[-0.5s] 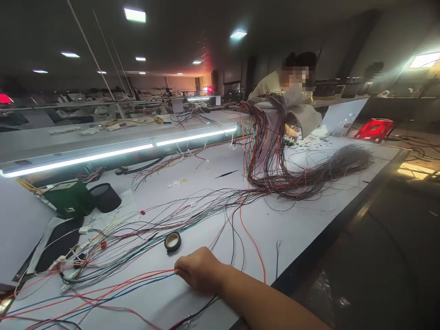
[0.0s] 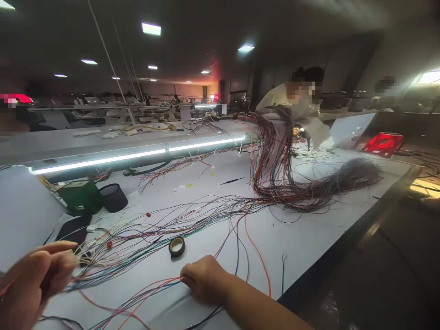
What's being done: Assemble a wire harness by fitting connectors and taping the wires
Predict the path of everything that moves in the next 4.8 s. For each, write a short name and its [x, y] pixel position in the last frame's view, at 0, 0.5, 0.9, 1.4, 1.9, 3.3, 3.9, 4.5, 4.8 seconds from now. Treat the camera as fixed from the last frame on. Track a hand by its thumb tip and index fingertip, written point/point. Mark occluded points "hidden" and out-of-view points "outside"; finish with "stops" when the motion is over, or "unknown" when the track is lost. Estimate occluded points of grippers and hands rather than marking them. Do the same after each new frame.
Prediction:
wire harness with red and blue leads: [158, 286] [155, 304] [157, 313] [160, 305] [179, 279] [154, 293] [166, 279] [159, 285] [147, 310]
bundle of long thin multicolored wires: [168, 225] [168, 225] [168, 225] [199, 215] [195, 211] stops
right hand: [182, 281]/[183, 279] [185, 287]/[187, 294] [184, 292]/[187, 303] [183, 286]/[185, 297] [186, 278]/[182, 282] [186, 281]/[185, 286] [187, 270]/[185, 275] [188, 275]/[185, 273] [188, 297]/[178, 296]

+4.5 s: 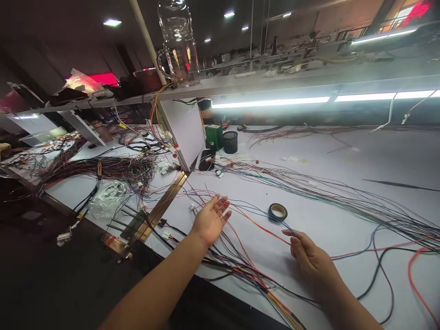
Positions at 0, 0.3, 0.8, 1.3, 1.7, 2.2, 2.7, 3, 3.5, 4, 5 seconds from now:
wire harness with red and blue leads: [261, 225] [249, 233] [262, 233] [239, 229] [231, 236] [214, 230] [205, 218] [226, 213] [242, 217] [251, 218] [276, 229]
left hand: [218, 197]/[220, 198] [205, 191]/[209, 190] [238, 221]/[249, 227] [188, 182]/[193, 182] [188, 186]/[197, 186] [192, 191]/[201, 189] [182, 189]/[182, 189] [185, 188]/[184, 186] [156, 161]/[162, 167] [160, 181]/[166, 180] [262, 203]/[261, 213]
right hand: [292, 240]/[283, 235] [285, 256]/[274, 246] [283, 246]/[276, 243] [275, 254]/[272, 253] [266, 246]/[261, 238] [197, 194]/[198, 183] [206, 224]/[206, 214] [262, 228]/[261, 233] [291, 236]/[290, 232] [287, 234]/[278, 219] [290, 233]/[285, 231]

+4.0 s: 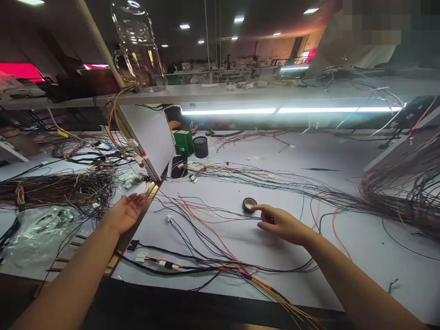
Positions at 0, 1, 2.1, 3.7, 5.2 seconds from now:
wire harness with red and blue leads: [230, 216] [252, 221] [236, 213] stops
left hand: [126, 198]/[134, 196] [238, 200]/[238, 210] [145, 186]/[146, 185] [188, 188]/[189, 186] [179, 185]/[181, 181]
right hand: [261, 223]/[252, 212] [262, 222]/[258, 222] [271, 213]/[270, 213] [277, 232]/[275, 235] unknown

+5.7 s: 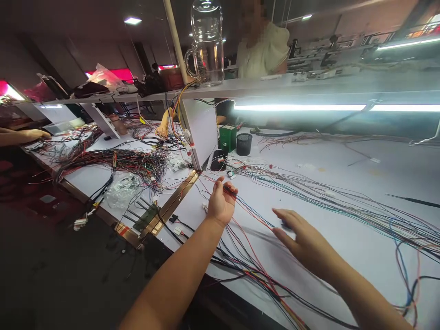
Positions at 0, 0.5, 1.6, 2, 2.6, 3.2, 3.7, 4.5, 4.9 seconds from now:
wire harness with red and blue leads: [261, 220] [237, 205] [247, 206] [248, 204] [248, 205] [245, 206] [247, 207] [267, 235] [279, 248]
left hand: [221, 180]/[223, 179] [207, 177]/[212, 176] [234, 194]/[236, 190] [236, 194]/[235, 194] [238, 199]/[233, 199] [233, 196]/[240, 202] [247, 203]/[241, 204] [246, 198]/[245, 197] [259, 199]/[263, 202]
right hand: [277, 227]/[273, 212] [246, 211]/[242, 211] [253, 209]/[247, 210] [254, 208]/[248, 208] [254, 207]/[247, 208] [250, 209]/[243, 209] [248, 212]/[243, 210] [241, 189]/[241, 197] [258, 161]/[255, 171]

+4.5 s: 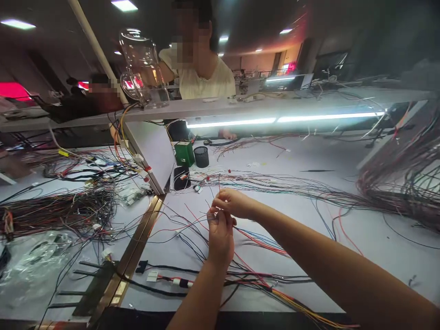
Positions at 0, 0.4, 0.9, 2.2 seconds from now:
wire harness with red and blue leads: [247, 237] [260, 244] [249, 237] [260, 229]
left hand: [221, 210]/[219, 209] [232, 207]/[236, 208] [230, 202]/[233, 203] [264, 226]/[263, 224]
right hand: [214, 203]/[216, 211] [222, 173]/[222, 183] [249, 226]/[245, 224] [263, 224]/[262, 231]

